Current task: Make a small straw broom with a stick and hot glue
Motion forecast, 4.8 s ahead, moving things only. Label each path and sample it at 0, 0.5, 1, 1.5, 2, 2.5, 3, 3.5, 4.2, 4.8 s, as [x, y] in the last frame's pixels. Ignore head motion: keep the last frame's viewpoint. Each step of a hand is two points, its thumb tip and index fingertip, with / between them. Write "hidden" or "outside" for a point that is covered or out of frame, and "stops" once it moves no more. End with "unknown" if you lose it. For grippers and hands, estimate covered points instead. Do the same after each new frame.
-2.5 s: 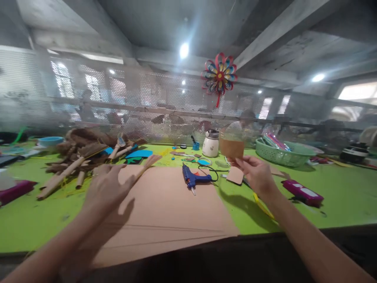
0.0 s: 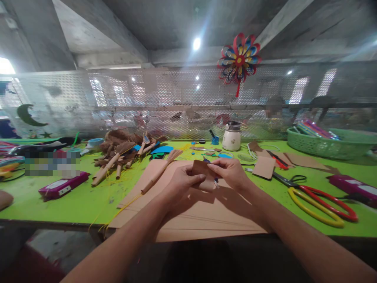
small brown cardboard square: [204, 175] [203, 176] [208, 182] [204, 196] [201, 197] [199, 198] [195, 195] [195, 198] stops
left hand: [206, 178]/[208, 173] [206, 179]/[207, 171] [211, 185]/[213, 179] [201, 189]/[198, 178] [206, 221]/[205, 220] [212, 236]/[206, 223] [213, 244]/[206, 226] [212, 256]/[210, 221] [204, 246]/[198, 217] [200, 243]/[192, 214]
right hand: [209, 166]/[208, 169] [212, 161]/[209, 169] [207, 172]/[209, 177] [203, 183]/[208, 192] [202, 187]/[209, 196] [203, 189]/[207, 190] [204, 192]/[207, 195] [209, 219]/[200, 215] [207, 221]/[199, 217] [216, 229]/[207, 220]

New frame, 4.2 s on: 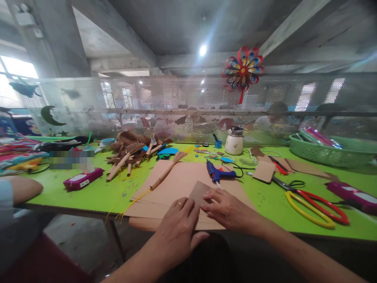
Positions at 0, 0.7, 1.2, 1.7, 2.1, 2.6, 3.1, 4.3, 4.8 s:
right hand: [209, 214]/[202, 211] [217, 221]/[209, 213] [214, 235]/[208, 213] [212, 228]/[210, 216] [213, 229]/[211, 215] [214, 226]/[211, 215] [214, 226]/[211, 215] [220, 207]/[219, 208] [223, 205]/[222, 211]

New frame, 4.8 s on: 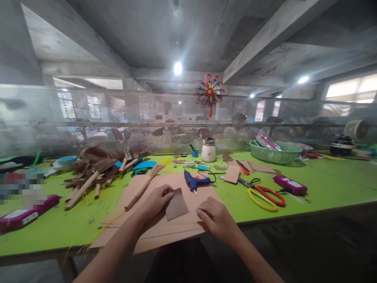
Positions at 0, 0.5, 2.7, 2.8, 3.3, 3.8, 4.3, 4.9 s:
small brown cardboard square: [176, 204] hidden [178, 208] [176, 208] [176, 208] [176, 208] [175, 212] [175, 213]
red and black utility knife: [243, 167] [243, 167] hidden [220, 189] [217, 205] [215, 204] [208, 195] [208, 196]

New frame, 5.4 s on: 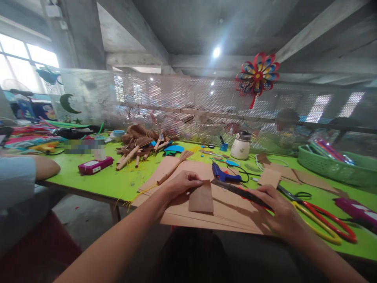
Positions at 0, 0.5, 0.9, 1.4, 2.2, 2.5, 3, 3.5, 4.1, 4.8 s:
small brown cardboard square: [201, 197] [201, 198] [200, 194] [201, 194] [212, 199] stops
red and black utility knife: [243, 193] [242, 193] [249, 198] [241, 203] [247, 209] [245, 208] [243, 211] [241, 214] [236, 215] [254, 199]
left hand: [206, 183]/[201, 186] [205, 184]/[201, 188] [207, 181]/[196, 188] [205, 181]/[198, 187] [213, 189]/[216, 184] [208, 198]/[210, 202] [204, 199]/[209, 201] stops
right hand: [255, 203]/[246, 190] [253, 203]/[243, 190] [261, 208]/[251, 195] [252, 213]/[241, 201] [255, 214]/[244, 206] [250, 213]/[239, 205] [249, 217]/[237, 209] [250, 220]/[237, 212] [245, 221]/[232, 214] [259, 206]/[248, 196]

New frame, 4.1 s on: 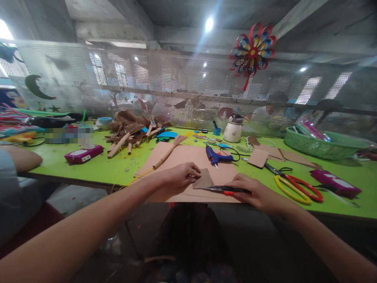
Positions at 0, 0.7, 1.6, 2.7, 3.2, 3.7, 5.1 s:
small brown cardboard square: [203, 179] [203, 180] [204, 172] [201, 155] [199, 158] [206, 165] [205, 156]
red and black utility knife: [227, 189] [243, 175] [250, 143] [248, 151] stops
small brown cardboard offcut: hidden hidden hidden [212, 162] [245, 141] hidden [249, 157]
left hand: [196, 180]/[202, 181] [198, 179]/[202, 180] [206, 173]/[205, 168] [197, 145]/[198, 151] [198, 153]/[197, 155] [200, 157]/[201, 157] [204, 148]/[203, 151]
right hand: [234, 194]/[223, 189] [247, 181]/[238, 173] [253, 147]/[253, 143] [211, 152]/[217, 160] [250, 140]/[250, 140] [228, 143]/[226, 145] [210, 148]/[211, 155]

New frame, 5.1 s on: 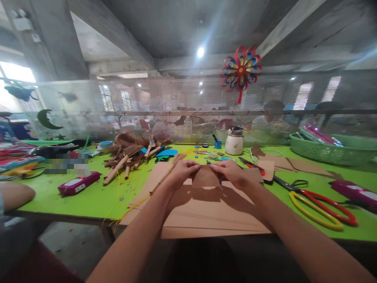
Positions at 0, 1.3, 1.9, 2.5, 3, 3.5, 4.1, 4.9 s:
small brown cardboard square: [206, 177] [209, 181] [209, 181] [210, 181] [210, 181] [211, 182] [213, 185] [214, 187]
left hand: [204, 167]/[204, 170] [206, 166]/[207, 173] [209, 171]/[208, 177] [209, 171]/[207, 178] [210, 170]/[204, 179] [212, 170]/[206, 179] [213, 175]/[210, 182] [212, 177]/[207, 185]
right hand: [210, 167]/[212, 175] [210, 172]/[206, 170] [211, 172]/[208, 169] [210, 169]/[212, 172] [209, 167]/[213, 171] [210, 166]/[217, 172] [208, 171]/[212, 174] [210, 174]/[216, 177]

